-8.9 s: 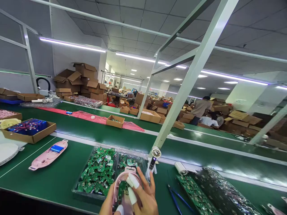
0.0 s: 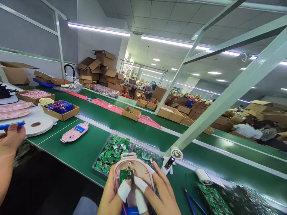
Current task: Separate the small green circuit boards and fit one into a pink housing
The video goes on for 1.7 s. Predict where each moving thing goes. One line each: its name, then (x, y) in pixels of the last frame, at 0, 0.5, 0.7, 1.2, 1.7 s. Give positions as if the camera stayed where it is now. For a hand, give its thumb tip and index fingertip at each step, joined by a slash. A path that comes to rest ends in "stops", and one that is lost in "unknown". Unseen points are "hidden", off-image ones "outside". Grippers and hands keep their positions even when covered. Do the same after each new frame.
pink housing with blue battery: (134, 184) (133, 187) (133, 186) (135, 187) (134, 192)
small green circuit board: (127, 176) (127, 179) (128, 178) (128, 179) (128, 185)
left hand: (128, 175)/(126, 160) (128, 178)/(124, 162) (131, 178)/(128, 163) (132, 180)/(129, 164) (135, 183)/(126, 168)
right hand: (145, 193)/(134, 182) (137, 189)/(131, 177) stops

